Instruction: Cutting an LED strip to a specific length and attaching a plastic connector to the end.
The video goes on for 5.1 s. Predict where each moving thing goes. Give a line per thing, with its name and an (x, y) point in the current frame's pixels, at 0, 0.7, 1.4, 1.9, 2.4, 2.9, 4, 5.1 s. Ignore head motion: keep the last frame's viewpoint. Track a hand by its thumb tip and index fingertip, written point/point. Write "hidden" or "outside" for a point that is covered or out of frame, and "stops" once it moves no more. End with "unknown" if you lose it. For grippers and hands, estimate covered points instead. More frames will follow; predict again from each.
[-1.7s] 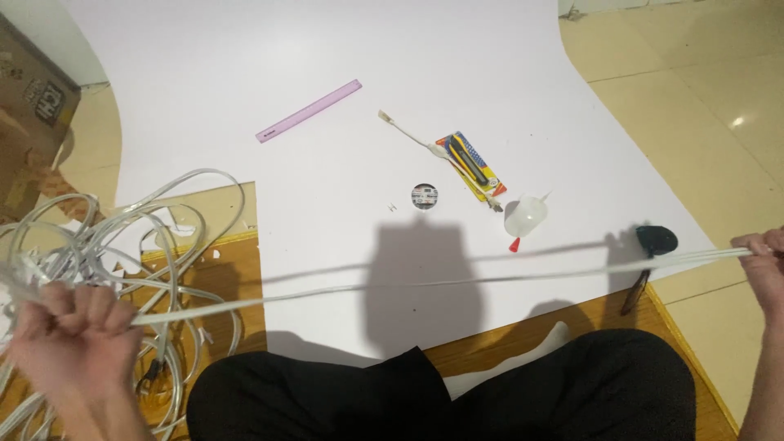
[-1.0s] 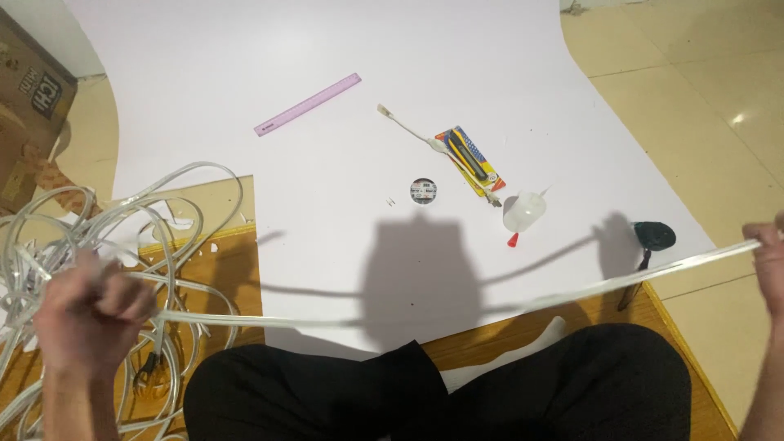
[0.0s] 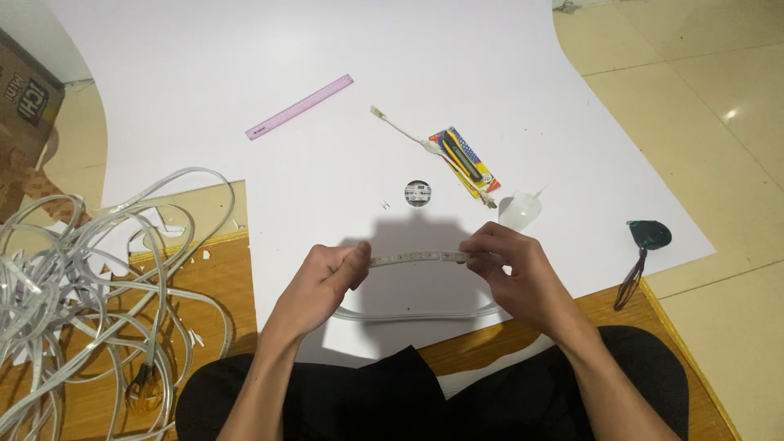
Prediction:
cut length of LED strip: (416, 318) (414, 315) (423, 313) (434, 306) (391, 306) (398, 281) (351, 353) (346, 343)
left hand: (368, 244)/(351, 292) (369, 263)/(347, 307) (161, 231)/(183, 235) (84, 329)/(88, 323) (37, 295)/(60, 292) (36, 259)/(44, 254) (384, 251)/(393, 273) (364, 260)/(370, 261)
right hand: (469, 257)/(453, 259) (462, 267)/(443, 271) (636, 197)/(630, 194) (675, 247)/(679, 241) (679, 242)/(675, 249) (710, 194)/(708, 188) (416, 240)/(411, 229) (380, 249)/(380, 238)

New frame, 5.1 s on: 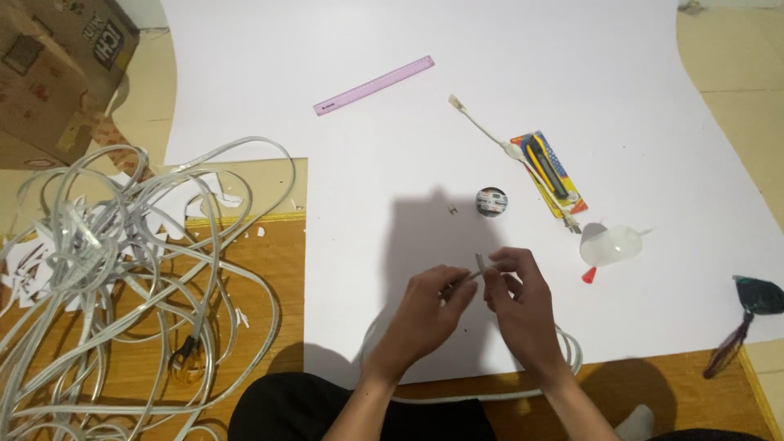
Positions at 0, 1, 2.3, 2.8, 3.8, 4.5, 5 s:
cut length of LED strip: (472, 398) (227, 189) (120, 272) (64, 294) (38, 312) stops
black-handled scissors: (186, 349) (186, 349) (186, 349) (186, 349) (192, 337) (200, 336) (208, 347)
left hand: (475, 287)/(477, 288) (233, 207)/(245, 226) (297, 240)/(289, 253) (315, 258)/(308, 249) (198, 353)/(185, 336) (222, 337)/(221, 336) (215, 363)/(209, 357)
right hand: (488, 275)/(487, 261) (467, 313)/(467, 270) (436, 338)/(429, 316) (443, 342)/(437, 318) (441, 347)/(436, 329) (449, 347)/(446, 329) (466, 355)/(467, 328)

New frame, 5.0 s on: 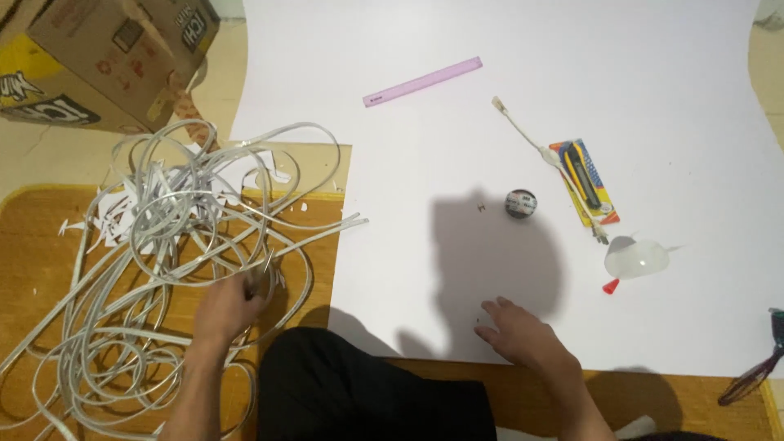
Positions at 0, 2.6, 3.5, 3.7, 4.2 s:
cut length of LED strip: (134, 233) (142, 206) outside (579, 373) (666, 403)
black-handled scissors: (255, 282) (231, 320) stops
left hand: (257, 299)/(253, 294) (296, 205)/(297, 200) outside/(432, 14) outside (371, 208)/(372, 207)
right hand: (482, 330)/(487, 307) (380, 240)/(399, 225) (449, 281)/(477, 196) (496, 305)/(484, 287) (605, 344)/(607, 348)

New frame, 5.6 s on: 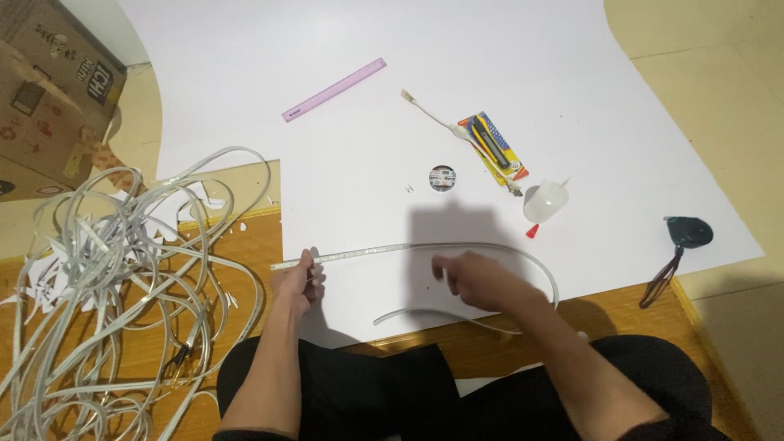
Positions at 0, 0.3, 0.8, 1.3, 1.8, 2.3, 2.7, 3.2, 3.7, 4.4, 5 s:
cut length of LED strip: (514, 250) (512, 247) (502, 231) (500, 270) (488, 262) (487, 263) (500, 255) stops
small two-pin connector: (409, 189) (409, 189) (409, 189) (409, 189) (409, 189) (409, 189) (409, 189) (409, 189) (418, 202) (436, 230) (431, 238)
left hand: (303, 246)/(310, 266) (307, 247)/(314, 265) (291, 250)/(299, 263) (267, 268)/(275, 271) (263, 276)/(260, 285) (266, 274)/(272, 280) (340, 257)/(335, 257) (393, 211)/(389, 205) (404, 190)/(399, 187) (435, 234)/(410, 203) (434, 244)/(409, 206)
right hand: (456, 297)/(448, 292) (455, 314)/(440, 301) (711, 199)/(712, 185) (737, 264)/(731, 261) (699, 249)/(697, 247) (665, 238)/(673, 237) (684, 179)/(758, 151) (459, 226)/(466, 201) (463, 220)/(471, 200) (441, 235)/(440, 230) (429, 240)/(428, 248)

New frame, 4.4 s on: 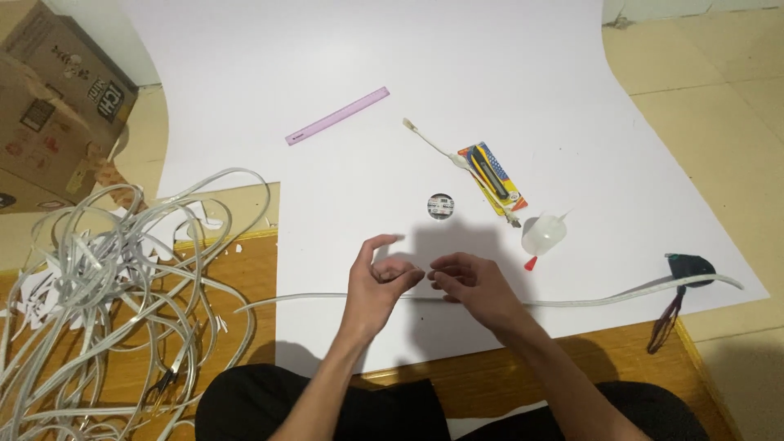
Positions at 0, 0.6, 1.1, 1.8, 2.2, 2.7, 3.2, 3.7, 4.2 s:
left hand: (426, 275)/(400, 239) (425, 286)/(399, 242) (426, 279)/(423, 269) (418, 275)/(422, 276) (418, 276)/(420, 280) (414, 274)/(417, 273) (412, 278)/(421, 277) stops
right hand: (432, 275)/(432, 267) (420, 280)/(419, 286) (420, 275)/(417, 283) (422, 273)/(414, 279) (424, 273)/(418, 280) (426, 269)/(416, 276) (418, 284)/(407, 288) (421, 287)/(416, 290) (414, 290)/(415, 290)

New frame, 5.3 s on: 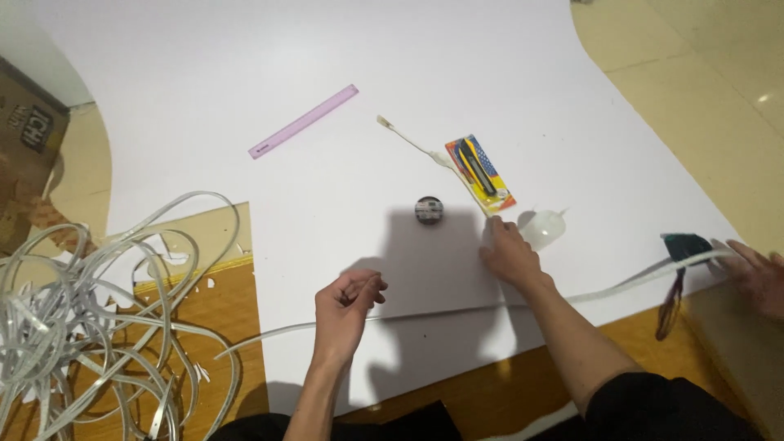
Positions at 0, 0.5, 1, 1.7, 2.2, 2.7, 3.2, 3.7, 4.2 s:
cut length of LED strip: (472, 309) (472, 309) (472, 309) (493, 307) (445, 324) (435, 322) (430, 321) stops
white power cord with plug: (440, 159) (425, 177) stops
left hand: (378, 283)/(383, 281) (382, 286)/(387, 283) (392, 288)/(397, 285) (391, 285)/(396, 283) (385, 297)/(394, 295) (393, 310)/(400, 313) (403, 319)/(403, 322) stops
right hand: (486, 255)/(494, 222) (460, 305)/(469, 263) (650, 301)/(641, 315) (698, 253)/(694, 251) (475, 269)/(455, 276) (461, 316)/(464, 343) (442, 321)/(456, 343) (432, 321)/(458, 344) (434, 323)/(455, 342)

